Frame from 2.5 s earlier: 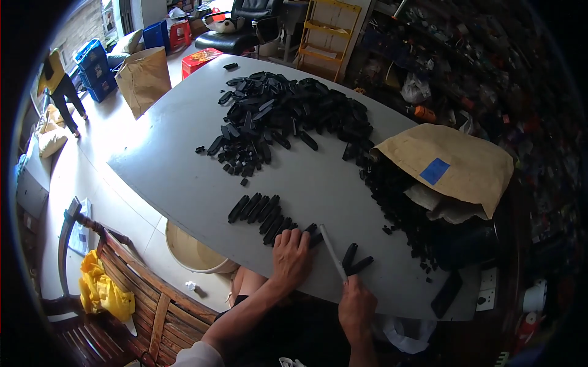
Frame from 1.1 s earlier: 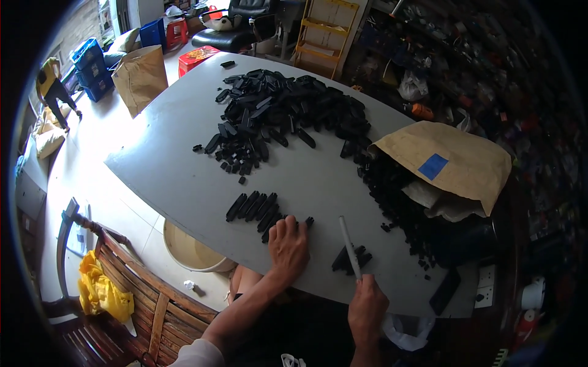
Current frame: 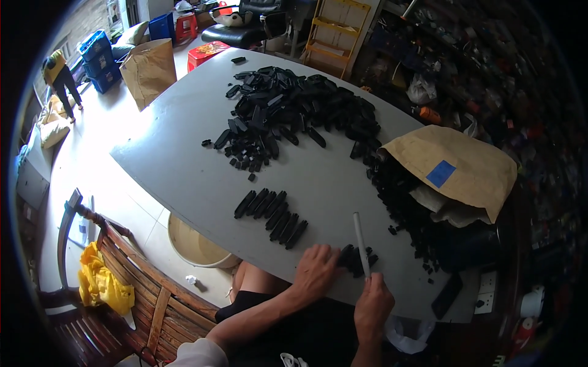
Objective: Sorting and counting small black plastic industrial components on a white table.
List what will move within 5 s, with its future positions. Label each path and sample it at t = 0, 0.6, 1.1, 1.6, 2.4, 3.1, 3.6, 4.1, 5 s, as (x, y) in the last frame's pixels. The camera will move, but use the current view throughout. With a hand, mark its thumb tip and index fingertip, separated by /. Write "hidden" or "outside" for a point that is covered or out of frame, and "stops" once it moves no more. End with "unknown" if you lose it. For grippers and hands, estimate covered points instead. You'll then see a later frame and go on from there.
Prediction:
white plastic rod: (361, 245) (333, 248) (341, 243) (351, 239) (328, 245) (346, 240) (326, 243) (343, 227) (328, 222)
oblong black plastic component: (277, 216) (277, 216) (277, 216) (277, 216) (277, 216) (277, 216) (277, 216) (277, 216) (298, 232)
oblong black plastic component: (280, 226) (280, 226) (280, 226) (280, 226) (280, 226) (280, 226) (303, 237) (305, 238) (321, 249)
oblong black plastic component: (288, 228) (288, 228) (288, 228) (288, 228) (312, 242) (330, 246) (330, 247) (330, 247) hidden
oblong black plastic component: (297, 234) (319, 241) (318, 243) (319, 244) (336, 256) hidden hidden hidden hidden
left hand: (331, 262)/(331, 253) (311, 252)/(312, 242) (311, 254)/(309, 249) (311, 255)/(308, 250) (301, 254)/(304, 246) (326, 263)/(321, 250) (299, 247)/(296, 239) (300, 248)/(297, 239) (292, 244)/(288, 236)
right hand: (367, 281)/(368, 282) (344, 280)/(348, 283) (348, 279)/(351, 279) (358, 276)/(359, 277) (340, 276)/(345, 279) (356, 276)/(358, 279) (337, 274)/(342, 278) (348, 265)/(353, 267) (337, 261)/(340, 263)

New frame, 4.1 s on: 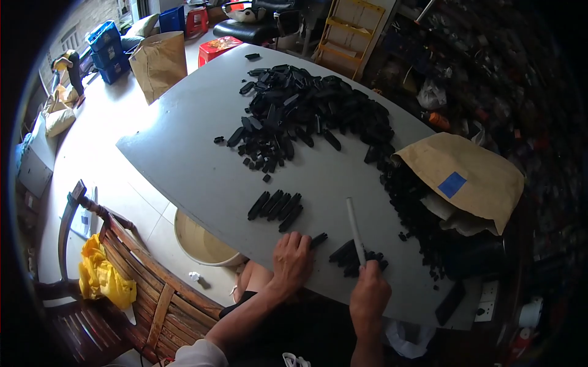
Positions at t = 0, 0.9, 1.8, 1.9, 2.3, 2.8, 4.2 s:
white plastic rod: (356, 231) (342, 227) (328, 239) (326, 239) (330, 230) (321, 235) (327, 220)
oblong black plastic component: (279, 206) (279, 206) (279, 206) (279, 206) (279, 206) (279, 206) (299, 228)
oblong black plastic component: (289, 206) (289, 206) (304, 224) (305, 227) (308, 230) (304, 230) (318, 247)
oblong black plastic component: (290, 217) (310, 234) (324, 252) (324, 252) (324, 252) (324, 252) hidden
oblong black plastic component: (317, 241) (334, 254) hidden hidden hidden hidden hidden
left hand: (311, 250)/(308, 242) (303, 246)/(300, 238) (292, 230)/(292, 223) (294, 234)/(294, 226) (298, 239)/(299, 229) (297, 237)/(297, 231) (294, 240)/(290, 231)
right hand: (359, 270)/(363, 272) (349, 266)/(352, 267) (341, 271)/(345, 275) (340, 271)/(344, 275) (338, 266)/(340, 267) (339, 265)/(339, 266) (336, 260)/(338, 265)

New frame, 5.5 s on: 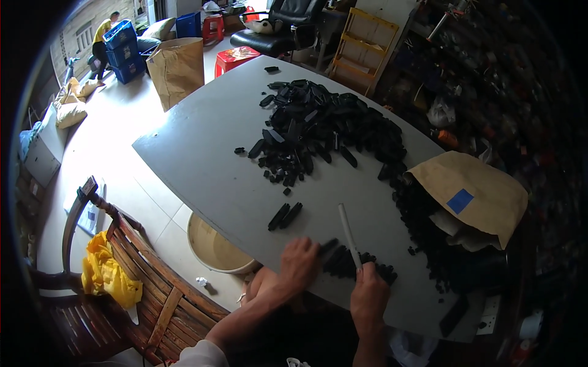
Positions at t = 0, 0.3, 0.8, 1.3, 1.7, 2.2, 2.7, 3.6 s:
white plastic rod: (350, 237) (345, 242) (336, 230) (341, 231) (320, 237) (333, 224) (366, 226) (396, 276)
oblong black plastic component: (278, 217) (278, 217) (278, 217) (278, 217) (297, 231) (296, 231) (293, 232) (303, 290)
oblong black plastic component: (290, 216) (295, 212) (313, 234) (324, 248) stops
left hand: (315, 255)/(311, 247) (290, 225)/(290, 212) (309, 246)/(306, 239) (313, 253)/(309, 243) (296, 241)/(291, 233) (296, 241)/(291, 234) (293, 240)/(288, 233) (299, 283)/(295, 278)
right hand: (358, 268)/(362, 274) (356, 272)/(360, 277) (346, 260)/(349, 261) (352, 263)/(356, 268) (335, 264)/(339, 268) (344, 260)/(345, 260) (375, 259)/(376, 264) (306, 275)/(314, 272)

